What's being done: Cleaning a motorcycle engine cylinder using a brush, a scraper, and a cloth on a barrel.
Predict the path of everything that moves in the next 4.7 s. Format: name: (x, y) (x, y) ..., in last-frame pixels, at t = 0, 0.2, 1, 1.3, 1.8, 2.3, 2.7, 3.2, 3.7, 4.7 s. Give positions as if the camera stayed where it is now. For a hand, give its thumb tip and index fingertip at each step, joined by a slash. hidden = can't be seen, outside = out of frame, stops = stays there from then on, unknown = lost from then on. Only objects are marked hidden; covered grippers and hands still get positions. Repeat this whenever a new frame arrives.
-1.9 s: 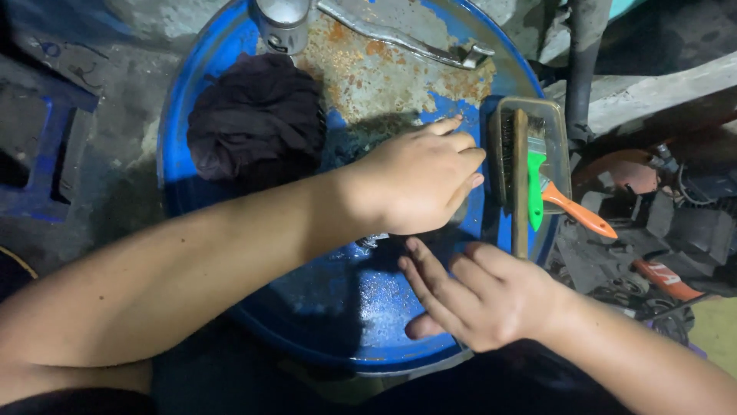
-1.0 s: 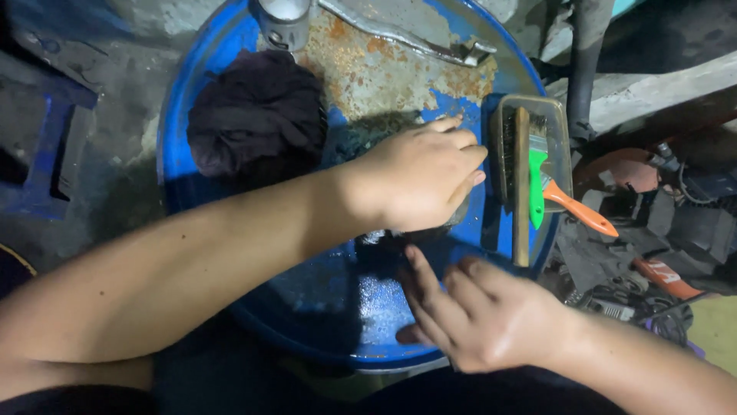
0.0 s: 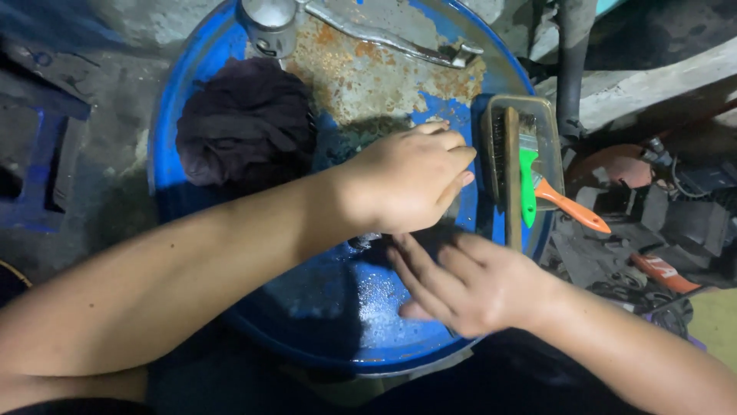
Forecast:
small black cleaning brush: hidden (406, 254) (542, 299) (465, 298) (418, 284) (470, 280) (514, 227) (521, 221) (512, 226) (516, 207)
left hand: (467, 176)/(461, 169) (469, 178)/(463, 171) (470, 175)/(471, 163) (468, 174)/(474, 158) (470, 177)/(470, 163) (469, 175)/(464, 172) (469, 177)/(480, 155) (467, 179)/(477, 157) (466, 179)/(478, 157) (468, 183)/(479, 164)
right hand: (394, 312)/(393, 255) (428, 338)/(420, 278) (564, 345)/(522, 296) (456, 330)/(441, 277) (428, 349)/(411, 296) (499, 310)/(453, 293) (531, 197)/(507, 240) (531, 192)/(512, 236) (520, 201)/(498, 243) (529, 175)/(517, 227)

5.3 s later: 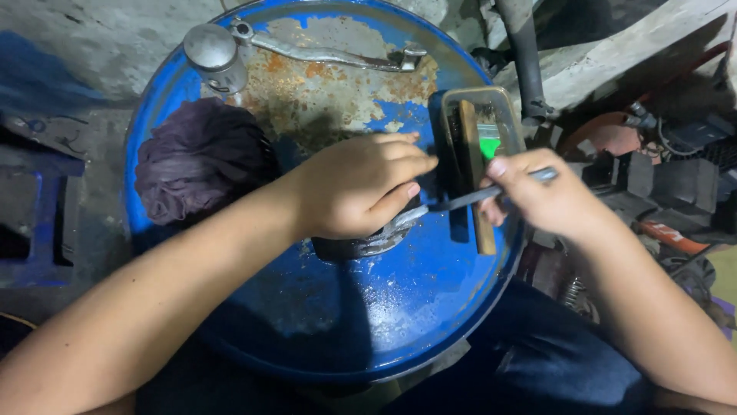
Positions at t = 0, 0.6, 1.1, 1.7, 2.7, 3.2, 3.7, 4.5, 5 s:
small black cleaning brush: (474, 197) (486, 180) (488, 179) (484, 193) (485, 188) (476, 191) (501, 179) (499, 195) (427, 115)
left hand: (417, 189)/(438, 161) (424, 155)/(437, 94) (423, 165)/(429, 115) (422, 166)/(429, 115) (435, 196)/(462, 156) (435, 195)/(462, 160) (424, 181)/(465, 124) (465, 225)/(467, 183) (435, 186)/(418, 182)
right hand: (489, 162)/(484, 204) (496, 182)/(451, 178) (516, 153)/(446, 176) (511, 176)/(448, 190) (499, 173)/(452, 179) (482, 175)/(443, 175) (545, 151)/(466, 173) (494, 168)/(507, 188) (536, 146)/(531, 129)

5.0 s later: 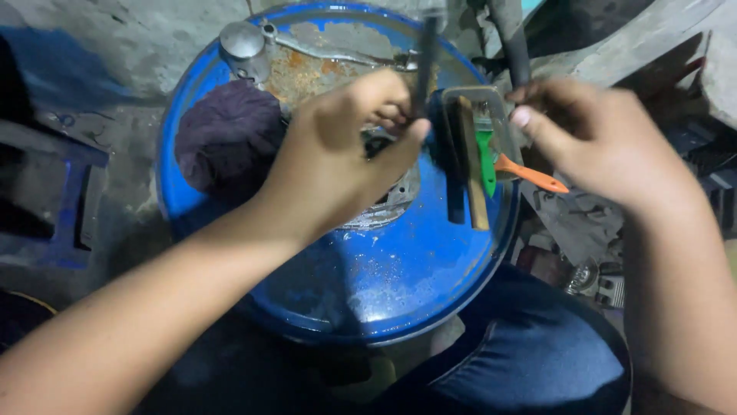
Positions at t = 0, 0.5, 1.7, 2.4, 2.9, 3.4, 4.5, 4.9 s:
small black cleaning brush: (425, 69) (311, 102) (314, 103) (318, 106) (321, 108) (319, 106) (319, 105) (309, 104)
orange-handled paintbrush: (515, 169) (507, 166) (532, 123) (497, 129) (478, 145) (483, 143) (473, 176) (412, 195)
left hand: (431, 127)/(418, 127) (336, 120)/(321, 104) (339, 115)/(343, 102) (342, 117)/(349, 104) (342, 117)/(351, 106) (340, 116)/(351, 104) (341, 114)/(350, 104) (330, 112)/(343, 101)
right hand: (518, 118)/(515, 107) (507, 164)/(540, 158) (568, 106)/(570, 113) (528, 104)/(522, 126) (502, 113)/(497, 136) (511, 114)/(503, 128) (507, 141)/(505, 163) (433, 184)/(444, 200)

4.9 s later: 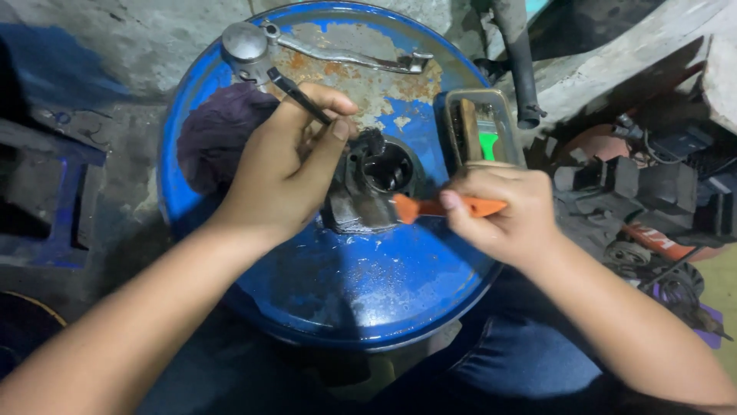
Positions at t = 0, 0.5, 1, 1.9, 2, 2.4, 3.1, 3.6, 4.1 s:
small black cleaning brush: (320, 114) (321, 114) (325, 113) (322, 115) (323, 116) (316, 111) (289, 104) (289, 108) (221, 72)
orange-handled paintbrush: (424, 207) (445, 206) (455, 202) (538, 150) (540, 150) (508, 191) (399, 261) (387, 270) (385, 271)
left hand: (342, 122)/(354, 111) (340, 125)/(349, 110) (344, 124)/(354, 111) (343, 124)/(355, 114) (343, 125)/(353, 112) (337, 119)/(348, 105) (312, 114)/(323, 100) (309, 118)/(320, 103) (235, 75)/(258, 63)
right hand: (442, 194)/(452, 209) (465, 193)/(481, 214) (474, 196)/(484, 201) (552, 125)/(558, 145) (558, 125)/(571, 153) (545, 202)/(541, 173) (391, 306)/(419, 282) (374, 314)/(408, 295) (372, 310)/(409, 292)

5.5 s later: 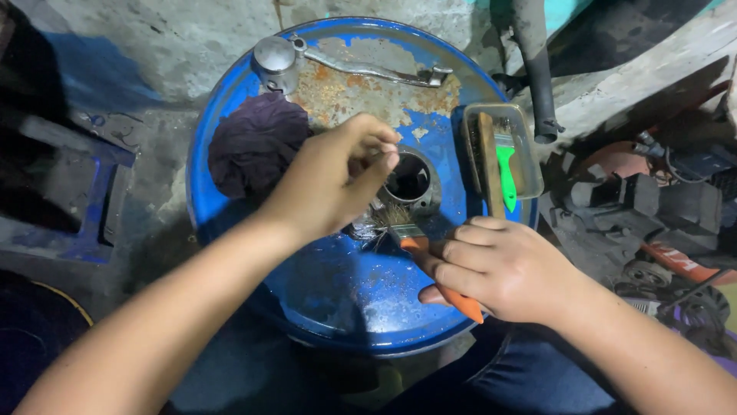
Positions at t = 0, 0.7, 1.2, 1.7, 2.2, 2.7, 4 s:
dark purple cloth: (257, 143) (274, 143) (274, 144) (305, 126) (344, 91) (357, 70) (363, 55)
chrome kick-start lever: (370, 70) (370, 70) (370, 70) (370, 70) (370, 70) (391, 49) (394, 36)
left hand: (398, 158)/(397, 142) (275, 193)/(259, 110) (281, 189)/(264, 109) (304, 171)/(298, 98) (343, 135)/(344, 55) (356, 111)/(356, 32) (378, 106)/outside
right hand: (417, 295)/(422, 265) (430, 293)/(431, 262) (436, 292)/(436, 260) (431, 291)/(430, 256) (433, 293)/(425, 254) stops

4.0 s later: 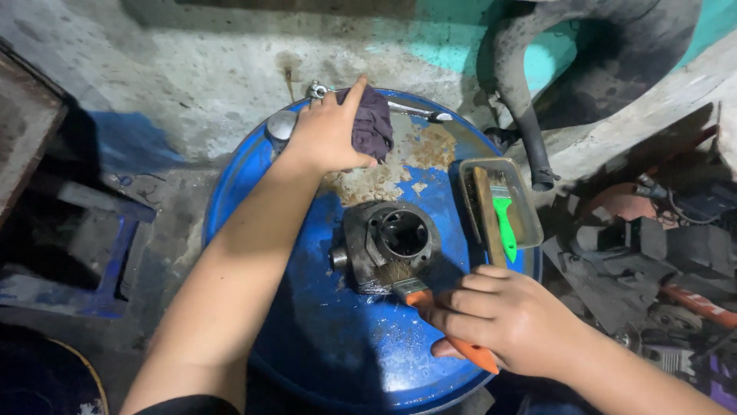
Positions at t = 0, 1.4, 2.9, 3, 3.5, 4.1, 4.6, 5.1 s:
orange-handled paintbrush: (435, 314) (433, 311) (417, 304) (434, 299) (436, 316) (417, 310) (370, 296) (371, 293)
dark purple cloth: (363, 123) (360, 129) (349, 133) stops
left hand: (378, 166)/(364, 75) (368, 157)/(357, 100) (410, 248)/(418, 235) (404, 233)/(409, 221) (387, 223)/(388, 219) (393, 225)/(399, 208) (373, 222)/(380, 205) (364, 215)/(371, 206)
right hand: (430, 356)/(424, 318) (431, 352)/(424, 316) (407, 333)/(410, 310) (424, 319)/(456, 321) (423, 344)/(454, 339) (404, 341)/(430, 327) (358, 328)/(363, 300) (361, 326)/(368, 294)

